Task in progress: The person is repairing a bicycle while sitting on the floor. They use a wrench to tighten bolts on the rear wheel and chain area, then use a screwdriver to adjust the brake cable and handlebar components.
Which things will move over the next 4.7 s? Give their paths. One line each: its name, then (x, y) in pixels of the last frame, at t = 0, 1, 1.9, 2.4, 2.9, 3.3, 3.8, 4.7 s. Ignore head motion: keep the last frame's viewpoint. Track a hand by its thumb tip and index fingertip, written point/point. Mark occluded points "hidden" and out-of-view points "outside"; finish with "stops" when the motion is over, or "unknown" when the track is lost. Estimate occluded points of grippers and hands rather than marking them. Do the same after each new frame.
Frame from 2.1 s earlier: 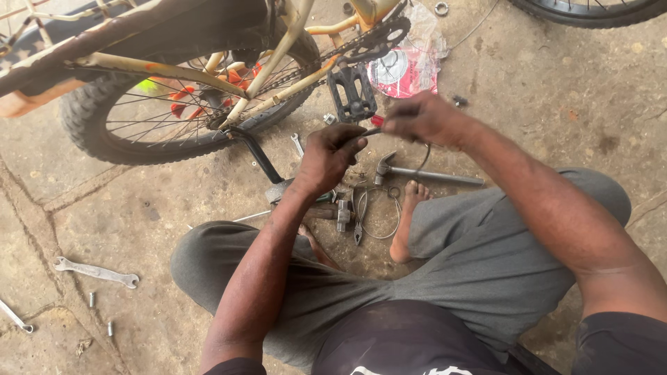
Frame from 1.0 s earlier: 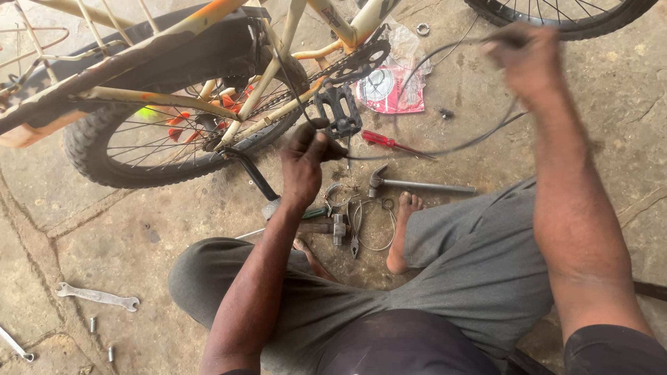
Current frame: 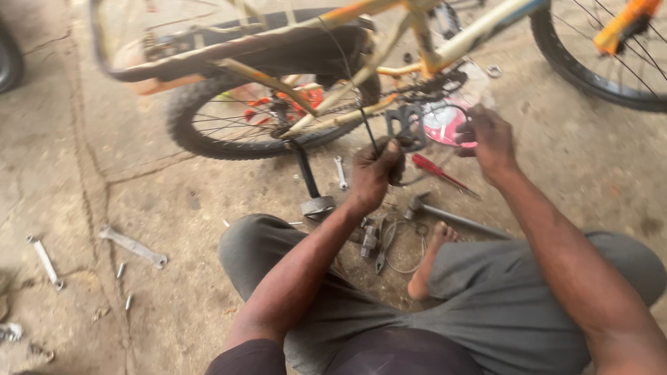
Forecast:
black brake cable: (443, 104) (438, 189) (422, 214) (409, 215) (492, 183) (547, 162) (553, 144) (548, 81)
left hand: (394, 142)/(408, 145) (387, 145)/(406, 145) (388, 140)/(401, 145) (357, 126)/(367, 129) (362, 121)/(378, 132) (392, 138)/(395, 133) (407, 129)/(418, 142) (530, 56)/(498, 84)
right hand: (473, 113)/(464, 116) (460, 141)/(461, 141) (443, 147)/(426, 139) (449, 153)/(434, 124) (559, 121)/(554, 103) outside (653, 115)/(654, 102) (561, 90)/(554, 79)

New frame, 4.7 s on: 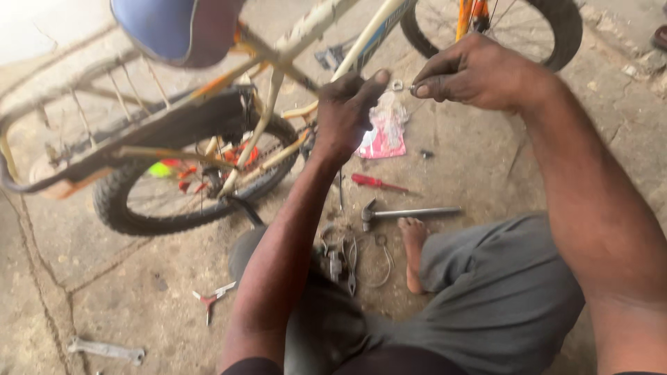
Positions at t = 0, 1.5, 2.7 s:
black brake cable: (409, 87) outside outside
cream and orange bicycle: (307, 89) (280, 70) (283, 76)
left hand: (382, 73)/(371, 101) outside outside
right hand: (421, 92)/(417, 83) outside outside

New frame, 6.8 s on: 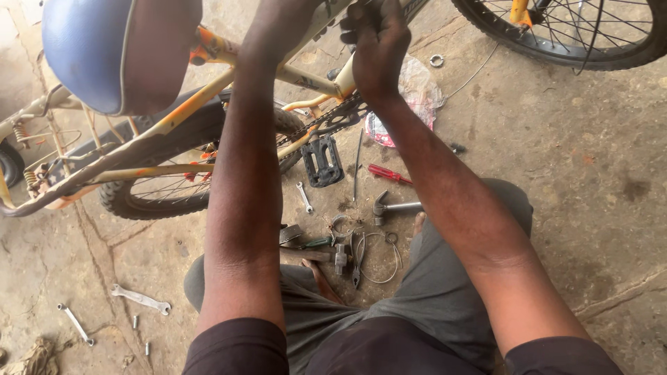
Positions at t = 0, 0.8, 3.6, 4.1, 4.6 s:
black brake cable: (596, 26) (597, 20) (578, 19) stops
cream and orange bicycle: (302, 78) (303, 73) (317, 84) stops
left hand: (314, 4)/outside outside (330, 9)/(321, 9) unknown
right hand: (355, 6)/(355, 12) (340, 24)/(343, 20) (262, 167)/(262, 149) (469, 123)/(472, 115) (474, 223)/(476, 200)

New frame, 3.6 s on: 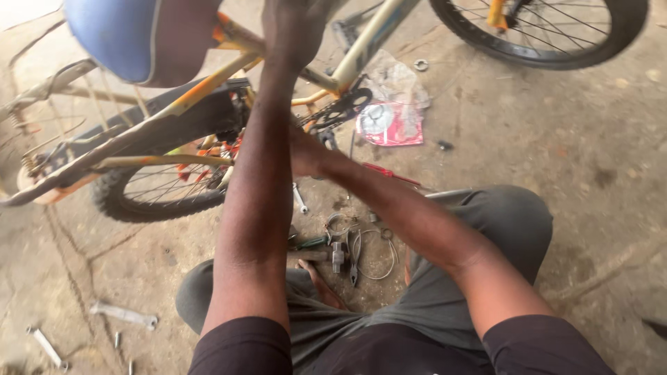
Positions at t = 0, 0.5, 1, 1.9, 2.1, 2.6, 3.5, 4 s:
black brake cable: (552, 21) (552, 21) (552, 21) (552, 21) (552, 21) (527, 33) outside outside
cream and orange bicycle: (311, 75) (312, 77) (313, 79) (349, 17) (389, 21) (352, 30) (329, 38) (329, 38)
right hand: (262, 157)/(260, 140) (462, 98)/(463, 92) (465, 206)/(464, 184) (517, 99)/(520, 107) (484, 60)/(499, 44) (491, 122)/(489, 125) outside outside

